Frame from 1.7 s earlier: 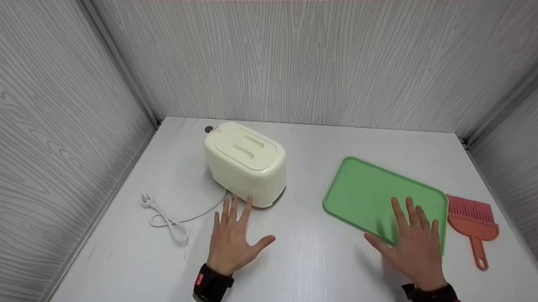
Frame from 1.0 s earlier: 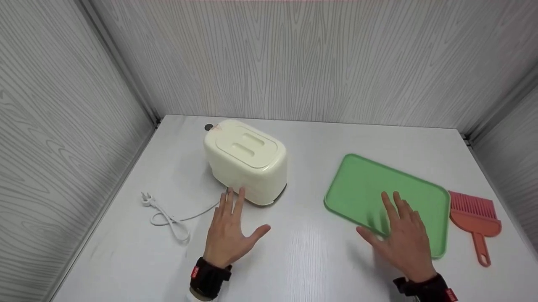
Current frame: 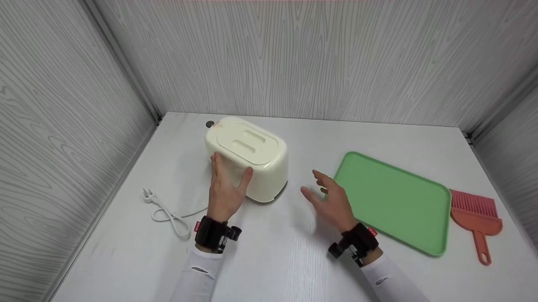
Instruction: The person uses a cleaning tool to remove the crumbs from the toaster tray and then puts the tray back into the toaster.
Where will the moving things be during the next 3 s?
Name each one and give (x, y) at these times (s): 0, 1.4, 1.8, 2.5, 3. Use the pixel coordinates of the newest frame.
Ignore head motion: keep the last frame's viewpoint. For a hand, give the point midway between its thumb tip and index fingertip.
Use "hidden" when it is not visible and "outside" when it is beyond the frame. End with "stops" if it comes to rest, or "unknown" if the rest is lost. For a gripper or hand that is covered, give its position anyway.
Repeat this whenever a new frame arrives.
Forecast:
cream toaster with power cord: (247, 158) (253, 160) (259, 161) (268, 163) (271, 163)
left hand: (230, 157) (232, 149) (236, 147) (244, 145) (246, 144)
right hand: (304, 176) (280, 161) (284, 166) (288, 179) (290, 183)

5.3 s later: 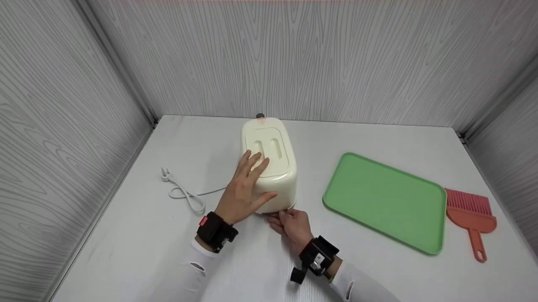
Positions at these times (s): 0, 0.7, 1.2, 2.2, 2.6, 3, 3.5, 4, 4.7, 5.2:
metal crumb tray with gray handle: hidden hidden (273, 216) (277, 219) (277, 221) (278, 224) (279, 228) (281, 232) (282, 237) (282, 240)
right hand: (273, 208) (273, 209) (274, 212) (279, 219) (280, 222) (281, 229) (283, 237) (286, 244) (290, 252) (290, 258)

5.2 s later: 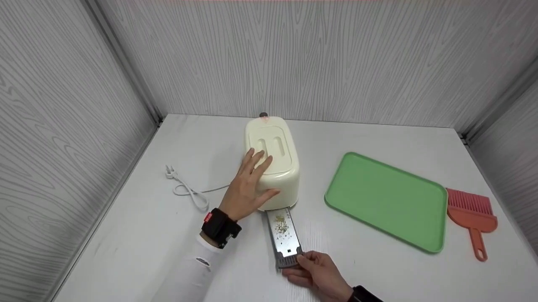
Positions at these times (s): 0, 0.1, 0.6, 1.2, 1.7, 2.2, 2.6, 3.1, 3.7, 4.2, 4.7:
metal crumb tray with gray handle: (284, 237) (284, 237) (286, 240) (291, 243) (301, 239) (317, 231) (326, 222) (329, 212) (325, 207) stops
left hand: (272, 169) (272, 169) (272, 169) (272, 170) (272, 170) (271, 173) (283, 198) (302, 218) (317, 227) stops
right hand: (292, 254) (292, 256) (295, 261) (301, 268) (308, 265) (324, 256) (333, 247) (336, 236) (332, 230) (331, 230) (336, 225)

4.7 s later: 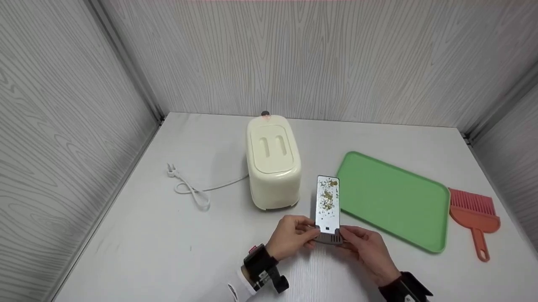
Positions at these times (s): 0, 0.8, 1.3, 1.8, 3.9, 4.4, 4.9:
metal crumb tray with gray handle: (328, 207) (329, 208) (330, 209) (331, 209) (331, 203) (334, 193) (342, 187)
orange hand brush with pink bristles: (475, 218) (475, 218) (475, 218) (475, 218) (487, 208) (468, 187) (427, 176)
left hand: (315, 225) (318, 224) (316, 222) (316, 222) (317, 214) (321, 204) (329, 197)
right hand: (337, 225) (333, 226) (373, 212) (442, 202) (495, 218) (477, 201) (440, 186)

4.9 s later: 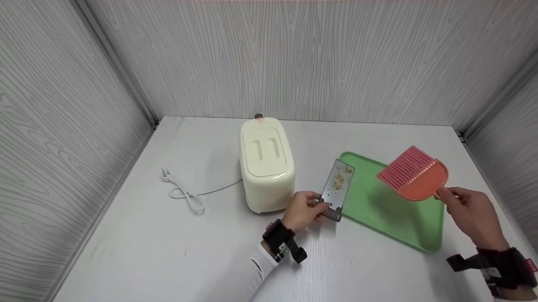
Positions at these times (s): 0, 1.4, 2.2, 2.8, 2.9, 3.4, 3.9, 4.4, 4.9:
metal crumb tray with gray handle: (336, 189) (340, 200) (343, 188) (338, 202) (338, 202) (343, 188) stops
orange hand brush with pink bristles: (417, 177) (367, 182) (382, 168) (366, 185) (368, 185) (381, 180) (374, 167) (369, 170) (384, 169)
right hand: (433, 185) (380, 184) (395, 174) (380, 189) (381, 190) (394, 186) (389, 170) (384, 170) (397, 170)

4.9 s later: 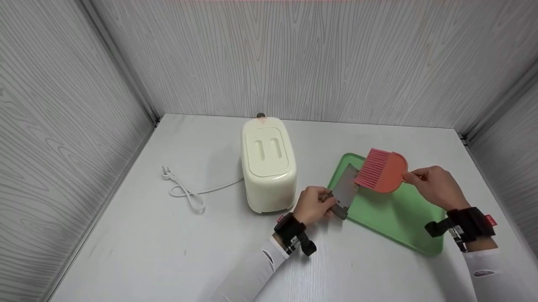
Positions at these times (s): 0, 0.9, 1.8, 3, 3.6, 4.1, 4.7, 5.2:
orange hand brush with pink bristles: (387, 171) (385, 169) (398, 169) (389, 179) (396, 172) (374, 184) (384, 183) (392, 179)
right hand: (399, 172) (399, 171) (414, 173) (401, 179) (409, 176) (389, 186) (397, 185) (405, 181)

